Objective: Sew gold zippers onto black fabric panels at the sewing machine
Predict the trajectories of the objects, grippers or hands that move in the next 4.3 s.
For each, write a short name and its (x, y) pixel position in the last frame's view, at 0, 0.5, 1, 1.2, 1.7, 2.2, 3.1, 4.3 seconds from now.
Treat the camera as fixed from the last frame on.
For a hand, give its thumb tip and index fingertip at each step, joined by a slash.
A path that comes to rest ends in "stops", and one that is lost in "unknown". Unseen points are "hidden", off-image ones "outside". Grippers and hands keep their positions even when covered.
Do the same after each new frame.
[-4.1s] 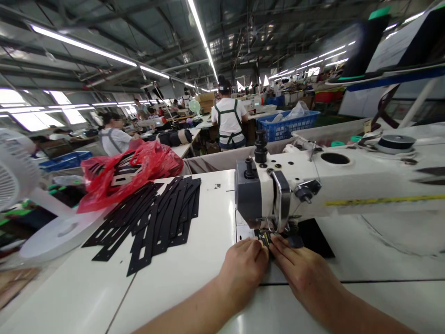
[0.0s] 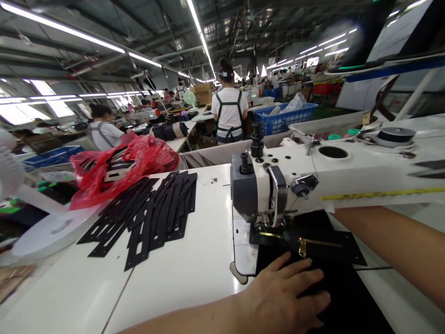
black fabric panel with gold zipper and trim: (327, 274) (323, 258) (318, 274) (305, 280) (313, 285) (305, 275) (309, 268) (316, 323)
left hand: (327, 327)/(331, 298) (336, 315)/(338, 287) (262, 253)/(263, 246) (258, 243)/(260, 240) (257, 245)/(261, 241) (257, 241)/(259, 239) (257, 233)/(257, 238) outside

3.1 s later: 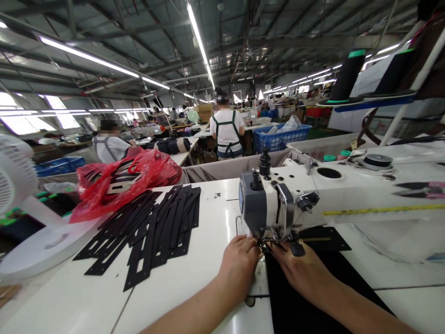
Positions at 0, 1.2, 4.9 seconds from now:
black fabric panel with gold zipper and trim: (316, 288) outside hidden
left hand: (262, 250)/(263, 255) outside unknown
right hand: (279, 250)/(265, 247) outside unknown

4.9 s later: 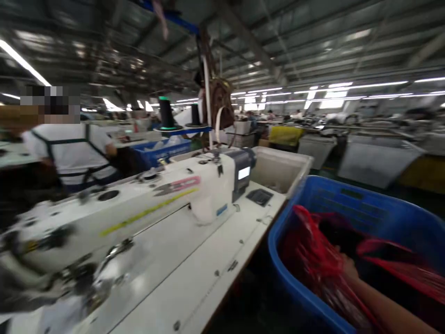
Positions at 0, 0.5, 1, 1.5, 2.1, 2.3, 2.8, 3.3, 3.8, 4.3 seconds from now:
black fabric panel with gold zipper: hidden (348, 207) (198, 256) (170, 289) outside outside outside outside outside outside

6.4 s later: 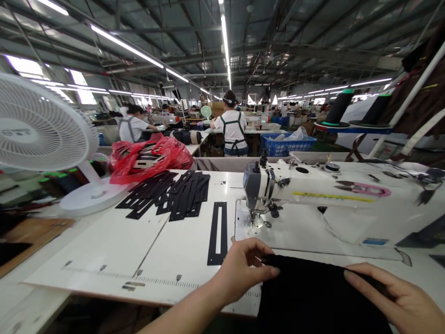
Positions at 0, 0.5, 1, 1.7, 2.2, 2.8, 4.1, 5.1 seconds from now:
black fabric panel with gold zipper: (316, 297) (325, 290) (300, 268) (297, 269) (296, 266) (297, 269) (288, 266) (291, 266)
black slotted zipper trim strip: (218, 232) (218, 232) (218, 232) (218, 232) (218, 232) (226, 270) (259, 281) (253, 272)
left hand: (284, 273)/(270, 257) (295, 245)/(285, 244) (258, 264)/(260, 245) (279, 298)/(266, 233) (279, 327)/(272, 287) (213, 333)/(229, 277) (251, 250)/(257, 242) (247, 250)/(255, 242)

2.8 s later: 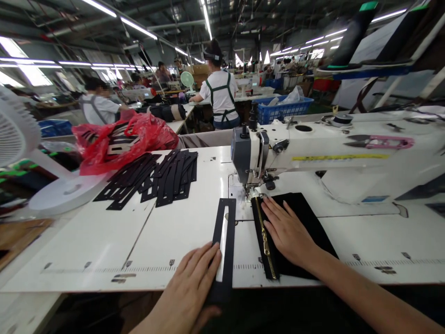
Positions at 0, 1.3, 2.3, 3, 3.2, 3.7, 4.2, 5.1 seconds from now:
black fabric panel with gold zipper: (296, 237) (287, 236) (290, 235) (284, 217) (285, 211) (286, 206) (286, 206) (289, 211)
black slotted zipper trim strip: (223, 246) (258, 250) (251, 243) (257, 227) (258, 223) (258, 220) (258, 219) (257, 222)
left hand: (214, 305)/(225, 255) (247, 225)/(253, 216) (243, 225)/(251, 216) (249, 210)/(254, 206) stops
right hand: (266, 222)/(261, 204) (262, 226)/(250, 208) (260, 229)/(251, 208) (265, 218)/(254, 203) (265, 215)/(253, 198) (265, 216)/(253, 197) (265, 217)/(253, 198) (264, 219)/(252, 201)

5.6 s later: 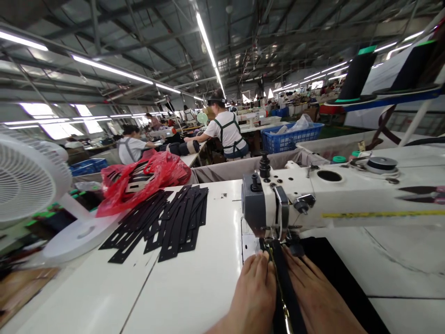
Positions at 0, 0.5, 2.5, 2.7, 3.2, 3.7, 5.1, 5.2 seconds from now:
black fabric panel with gold zipper: (323, 280) (324, 288) (313, 257) (312, 258) (314, 261) (316, 264) (314, 249) (313, 250)
black slotted zipper trim strip: (284, 292) (285, 303) (278, 262) (278, 266) (280, 267) (280, 269) (276, 251) (274, 250)
left hand: (269, 272)/(274, 262) (271, 272)/(276, 264) (270, 268)/(276, 256) (270, 269)/(273, 262) (273, 275)/(277, 270) (272, 271)/(277, 266) (270, 262)/(270, 264) (270, 264)/(271, 266)

